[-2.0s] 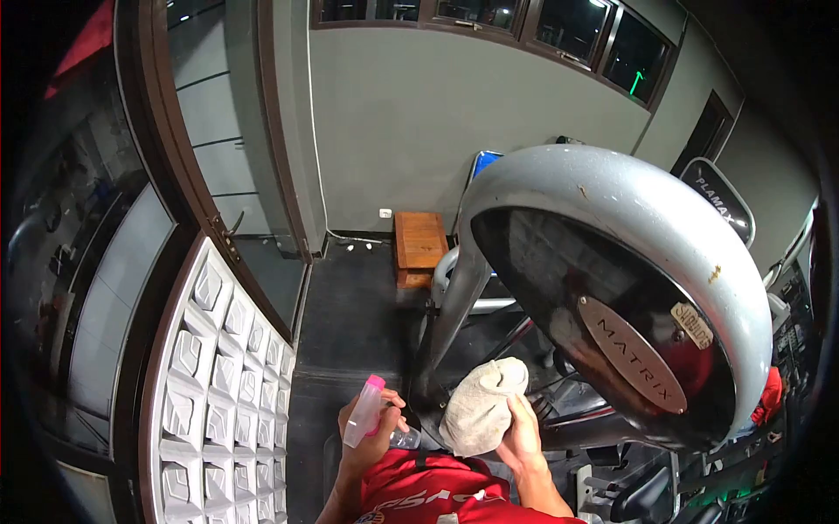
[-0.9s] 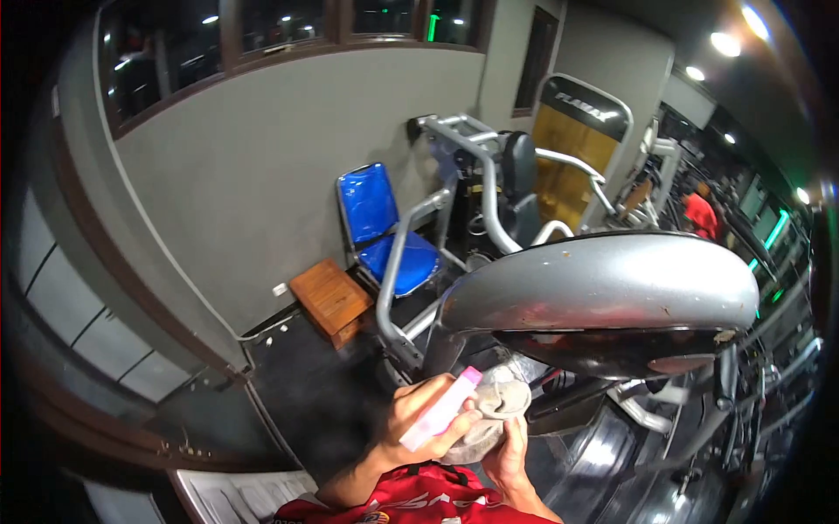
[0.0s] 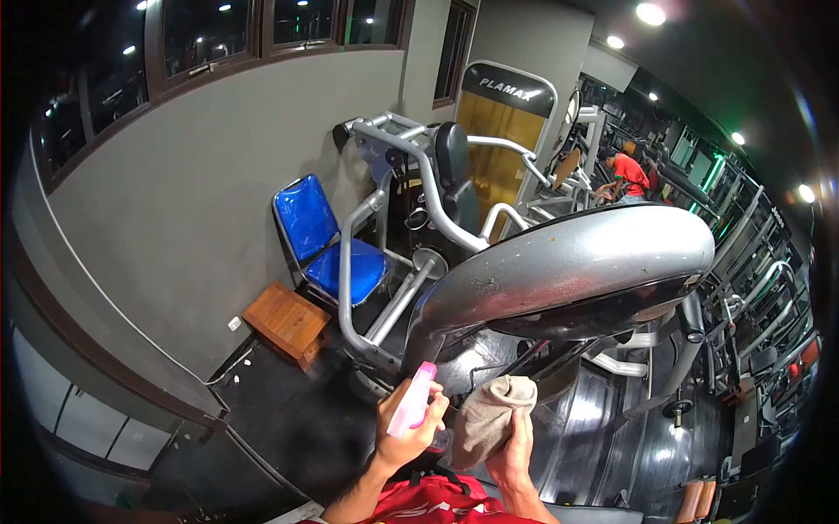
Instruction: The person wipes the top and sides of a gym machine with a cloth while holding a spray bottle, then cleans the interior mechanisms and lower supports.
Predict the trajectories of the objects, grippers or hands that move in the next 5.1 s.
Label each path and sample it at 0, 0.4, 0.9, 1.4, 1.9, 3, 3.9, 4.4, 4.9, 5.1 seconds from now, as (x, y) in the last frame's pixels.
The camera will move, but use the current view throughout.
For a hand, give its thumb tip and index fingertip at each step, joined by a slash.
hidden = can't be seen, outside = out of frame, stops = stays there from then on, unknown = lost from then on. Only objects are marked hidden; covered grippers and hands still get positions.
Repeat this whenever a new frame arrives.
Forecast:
clear spray bottle with pink top: (416, 406) (428, 431) (427, 425) (420, 439) (410, 442) (413, 458) (414, 453) (363, 463) stops
beige cloth: (490, 417) (604, 369) (598, 299) (617, 355) (537, 347) (673, 221) (642, 243) (629, 236) (417, 322) (438, 323)
left hand: (444, 400)/(439, 392) (462, 426)/(459, 417) (454, 421)/(452, 414) (443, 434)/(445, 427) (430, 434)/(431, 427) (439, 469)/(442, 451) (442, 464)/(439, 441) (389, 466)/(387, 448) (383, 463)/(380, 448) (382, 463)/(380, 448)
right hand: (523, 406)/(510, 391) (636, 377)/(650, 349) (572, 307)/(570, 278) (638, 354)/(653, 335) (519, 353)/(524, 338) (659, 218)/(654, 192) (583, 215)/(581, 190) (593, 230)/(596, 194) (402, 310)/(405, 292) (416, 308)/(417, 285)

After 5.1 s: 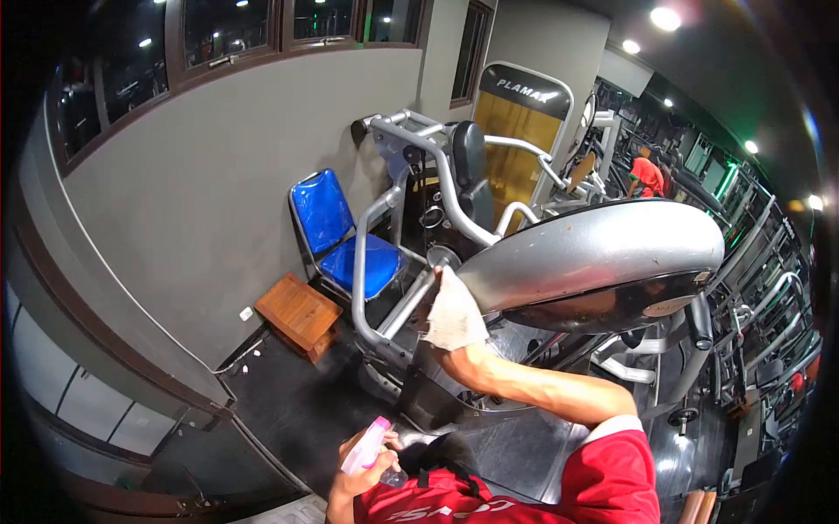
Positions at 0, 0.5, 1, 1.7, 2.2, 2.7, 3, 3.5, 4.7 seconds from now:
clear spray bottle with pink top: (370, 451) (375, 439) (370, 446) (360, 456) (359, 459) (371, 466) (360, 467) (364, 460) (336, 410)
beige cloth: (455, 312) (596, 306) (460, 346) (619, 362) (656, 225) (470, 270) (425, 298) (381, 354) (417, 369)
left hand: (392, 452)/(391, 436) (401, 443)/(400, 426) (393, 448)/(393, 432) (382, 459)/(381, 443) (382, 461)/(381, 447) (394, 467)/(393, 451) (383, 469)/(382, 453) (387, 460)/(386, 446) (357, 407)/(357, 393)
right hand: (433, 297)/(436, 275) (553, 314)/(567, 305) (449, 354)/(435, 341) (657, 380)/(656, 344) (629, 212)/(624, 192) (425, 296)/(423, 279) (424, 321)/(419, 310) (389, 349)/(389, 343) (438, 363)/(438, 341)

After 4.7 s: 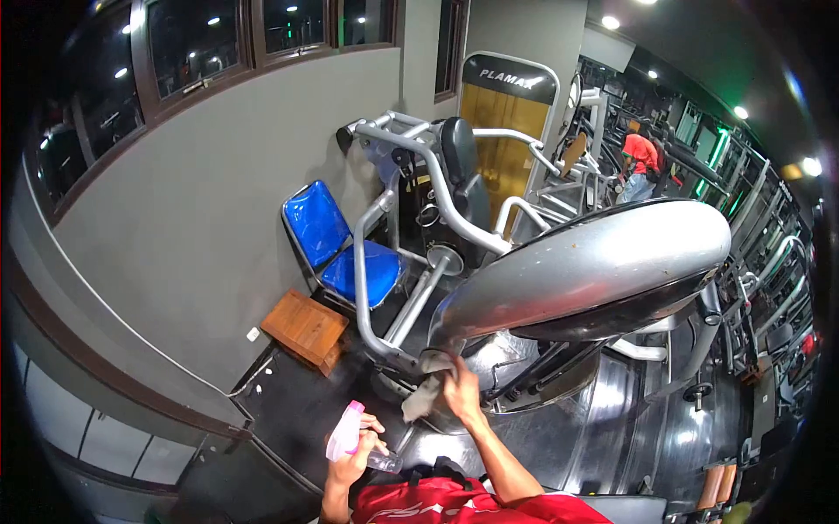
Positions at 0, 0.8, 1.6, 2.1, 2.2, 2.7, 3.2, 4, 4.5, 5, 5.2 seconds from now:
clear spray bottle with pink top: (353, 438) (352, 423) (397, 434) (390, 451) (382, 452) (370, 459) (352, 469) (375, 456) (371, 464) (363, 471) (363, 470)
beige cloth: (429, 383) (546, 307) (718, 217) (601, 262) (574, 269) (474, 292) (427, 368) (567, 396) (474, 342) (436, 383) (461, 375)
left hand: (373, 433)/(371, 418) (372, 423)/(375, 410) (417, 438)/(421, 423) (410, 454)/(413, 440) (404, 455)/(406, 441) (389, 461)/(391, 448) (372, 467)/(372, 456) (391, 453)/(393, 439) (387, 462)/(387, 449) (377, 467)/(378, 454) (377, 467)/(378, 454)
right hand: (449, 375)/(447, 353) (520, 312)/(524, 291) (728, 225)/(727, 186) (502, 267)/(498, 250) (475, 276)/(474, 262) (426, 310)/(429, 283) (405, 360)/(417, 355) (574, 408)/(594, 397) (461, 354)/(464, 335) (446, 392)/(450, 377) (484, 367)/(490, 356)

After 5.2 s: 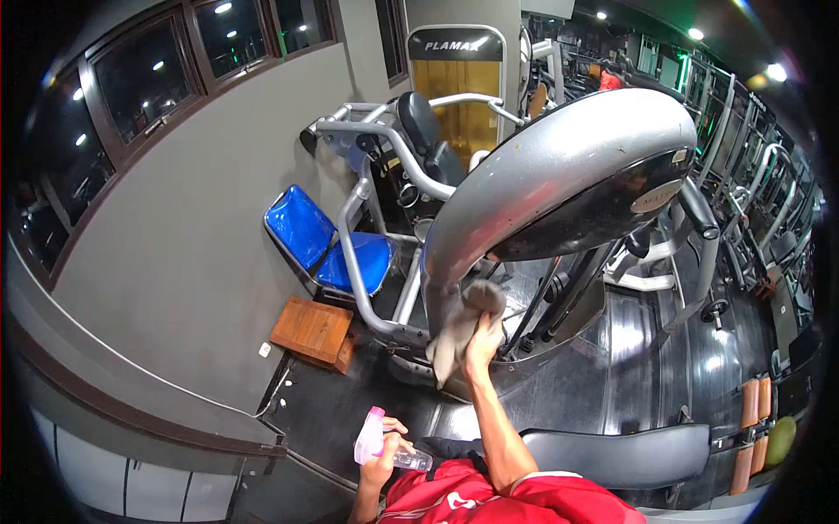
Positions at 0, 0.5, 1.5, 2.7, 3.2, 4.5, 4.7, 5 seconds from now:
beige cloth: (463, 327) (456, 313) (448, 331) (465, 299) (463, 294) (456, 299) (450, 312) (450, 312)
right hand: (483, 314)/(487, 303) (451, 337)/(455, 315) (443, 349)/(444, 326) (466, 308)/(479, 285) (453, 329)/(459, 295) (449, 328)/(453, 297) (443, 334)/(445, 308) (443, 337)/(446, 309)

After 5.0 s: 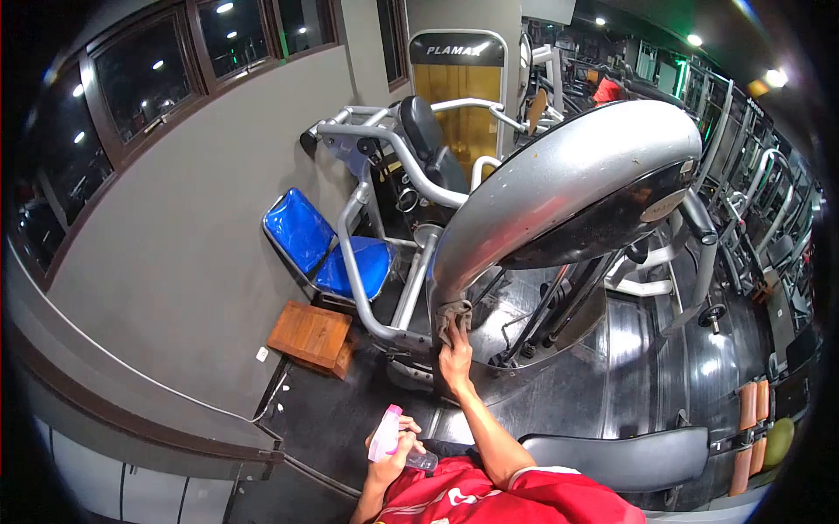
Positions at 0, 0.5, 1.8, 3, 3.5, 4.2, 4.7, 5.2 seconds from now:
beige cloth: (455, 318) (452, 325) (459, 339) (432, 329) (459, 317) (564, 260) (565, 298) (500, 283)
right hand: (448, 343)/(451, 315) (448, 348)/(450, 322) (453, 344)/(459, 342) (455, 319)/(439, 315) (478, 318)/(467, 305) (534, 276)/(543, 248) (583, 305)/(599, 279) (507, 321)/(503, 272)

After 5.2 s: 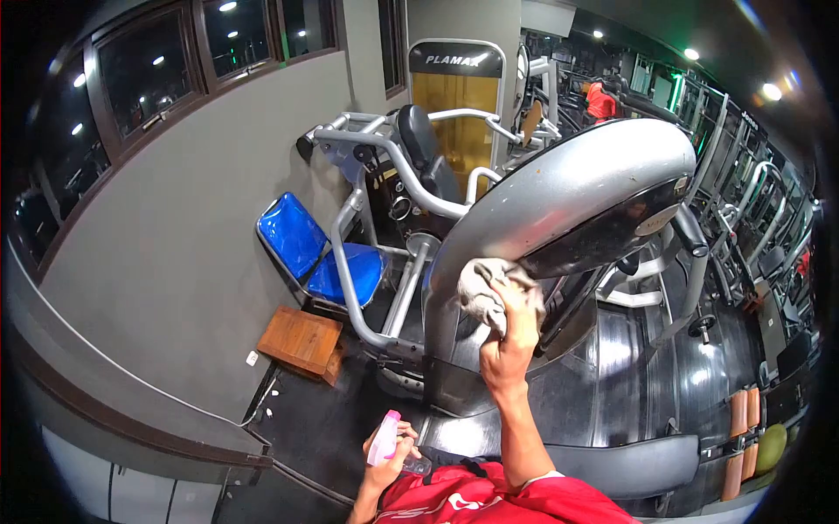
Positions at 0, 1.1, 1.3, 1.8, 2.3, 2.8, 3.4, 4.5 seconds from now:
beige cloth: (498, 293) (578, 194) (517, 224) (423, 330) (441, 385) (470, 315) (432, 380) (469, 336)
right hand: (504, 331)/(502, 283) (500, 191)/(493, 163) (442, 240)/(438, 220) (407, 331)/(407, 325) (452, 375)/(450, 366) (449, 341)/(454, 313) (448, 362)/(445, 354) (482, 332)/(484, 318)

